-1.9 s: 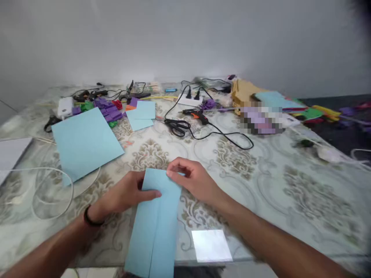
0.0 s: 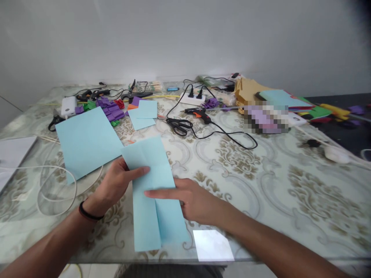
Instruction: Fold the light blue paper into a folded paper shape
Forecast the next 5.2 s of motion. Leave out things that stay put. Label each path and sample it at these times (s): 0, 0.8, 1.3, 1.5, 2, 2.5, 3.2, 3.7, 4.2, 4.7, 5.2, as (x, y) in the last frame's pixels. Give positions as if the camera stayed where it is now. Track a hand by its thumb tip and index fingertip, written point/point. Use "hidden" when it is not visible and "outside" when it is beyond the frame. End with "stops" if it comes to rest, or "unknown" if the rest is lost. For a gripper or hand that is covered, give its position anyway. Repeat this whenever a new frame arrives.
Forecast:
light blue folded paper: (154, 193) (154, 182) (155, 175) (154, 169) (157, 171) (161, 176) (161, 205) (161, 207) (162, 196) (160, 191) (158, 186)
left hand: (150, 168)/(149, 161) (146, 170)/(145, 167) (149, 182)/(148, 172) (144, 170)/(144, 168) (144, 168)/(141, 167) (148, 178)/(150, 169) (153, 190)/(154, 184) (158, 188)/(159, 193) (155, 179)/(154, 187) (151, 171)/(149, 179) (153, 171)/(147, 180)
right hand: (164, 204)/(144, 196) (168, 212)/(158, 208) (169, 209)/(163, 198) (168, 201)/(167, 197) (170, 188)/(171, 185) (168, 184)/(174, 184) (162, 201)/(175, 199) (161, 201)/(174, 196) (164, 187)/(166, 175) (165, 185)/(164, 177) (171, 184)/(167, 162)

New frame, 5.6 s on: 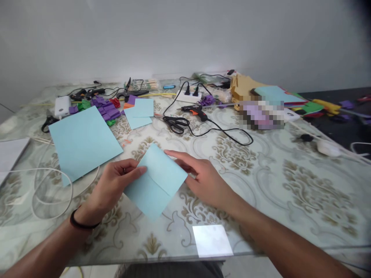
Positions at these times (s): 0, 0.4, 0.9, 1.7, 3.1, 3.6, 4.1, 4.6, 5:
light blue folded paper: (155, 181) (151, 175) (165, 174) (163, 199) (164, 206) (164, 203) (165, 204) (165, 204) (166, 201)
left hand: (146, 168)/(142, 174) (142, 163)/(138, 168) (157, 170)/(153, 175) (155, 184)/(152, 175) (156, 184)/(149, 191) (155, 180)/(151, 177) (155, 183)/(155, 180) (154, 183)/(157, 179) (151, 176)/(151, 185)
right hand: (178, 173)/(163, 153) (180, 163)/(167, 147) unknown

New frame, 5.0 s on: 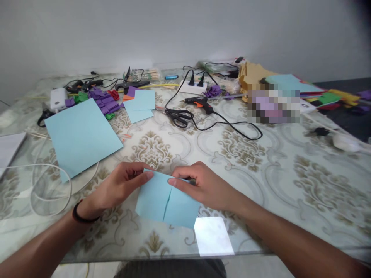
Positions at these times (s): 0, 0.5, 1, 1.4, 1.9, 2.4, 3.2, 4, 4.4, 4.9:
light blue folded paper: (168, 198) (168, 198) (167, 195) (167, 188) (168, 176) (166, 174) (164, 167) (163, 191) (163, 200) (163, 199)
left hand: (152, 173)/(153, 181) (152, 169)/(141, 184) (156, 176)/(141, 186) (155, 175)/(140, 183) (153, 168)/(139, 180) (157, 175)/(151, 177) (152, 167)/(149, 176) (154, 178)/(139, 189) (157, 185)/(142, 194) (158, 182)/(141, 193)
right hand: (167, 181)/(178, 191) (168, 179)/(181, 190) (169, 178)/(179, 189) (171, 171)/(179, 183) (174, 162)/(190, 175) (171, 162)/(183, 173) (172, 160)/(188, 170) (172, 171)/(176, 173) (168, 175)/(175, 181) (167, 177)/(174, 180)

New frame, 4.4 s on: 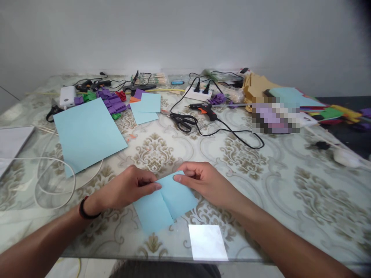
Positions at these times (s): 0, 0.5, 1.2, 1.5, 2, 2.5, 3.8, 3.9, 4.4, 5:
light blue folded paper: (165, 201) (165, 199) (165, 199) (166, 200) (163, 199) (164, 191) (157, 212) (158, 213) (150, 179) (164, 180)
left hand: (160, 185)/(145, 193) (161, 183)/(144, 193) (160, 183)/(146, 194) (161, 183)/(147, 194) (159, 182)/(141, 193) (157, 176)/(143, 186) unknown
right hand: (172, 177)/(177, 183) (171, 179)/(177, 182) (171, 178)/(176, 181) (172, 177)/(178, 182) (174, 170)/(178, 178) (173, 172)/(186, 182) (165, 183)/(166, 186) (165, 184)/(167, 188) (183, 159)/(185, 161) (175, 164)/(177, 168)

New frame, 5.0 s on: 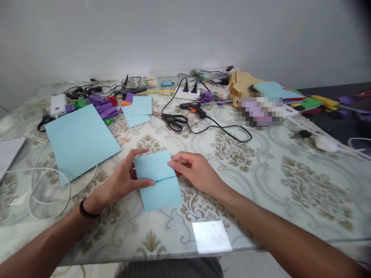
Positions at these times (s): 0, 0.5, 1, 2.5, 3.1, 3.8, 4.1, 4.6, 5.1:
left hand: (154, 180)/(147, 152) (148, 176)/(154, 164) (156, 191)/(162, 169) (158, 191)/(165, 172) (158, 200)/(170, 187) (163, 192)/(177, 179) (165, 194)/(178, 182) (166, 196)/(180, 181) (164, 196)/(180, 185)
right hand: (166, 164)/(170, 168) (167, 174)/(161, 174) (170, 178)/(162, 179) (173, 166)/(165, 152) (180, 188)/(176, 180) (189, 196)/(184, 185) (189, 192)/(181, 176) (191, 181)/(176, 165) (184, 171)/(172, 158)

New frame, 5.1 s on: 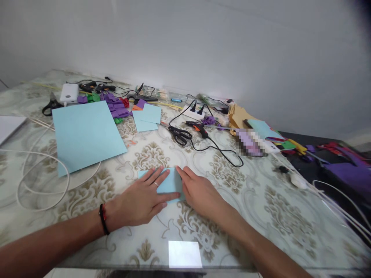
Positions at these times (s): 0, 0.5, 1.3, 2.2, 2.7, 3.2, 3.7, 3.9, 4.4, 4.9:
light blue folded paper: (162, 186) (163, 208) (161, 205) (161, 205) (161, 206) (161, 206) (162, 206) (161, 207) (149, 198) (144, 187)
left hand: (164, 203)/(182, 195) (161, 203)/(172, 189) (163, 208)/(174, 190) (166, 208)/(169, 199) (165, 207)/(166, 204) (164, 208)/(169, 199) (162, 209)/(171, 199) (163, 213)/(171, 202) (162, 208)/(157, 209) (158, 196)/(167, 179)
right hand: (185, 182)/(174, 168) (181, 207)/(172, 193) (192, 211)/(179, 202) (191, 204)/(171, 191) (187, 199)/(168, 186) (182, 192)/(164, 180) (171, 183)/(158, 175) (166, 184)/(152, 179) (180, 193)/(161, 182) (184, 208)/(167, 196)

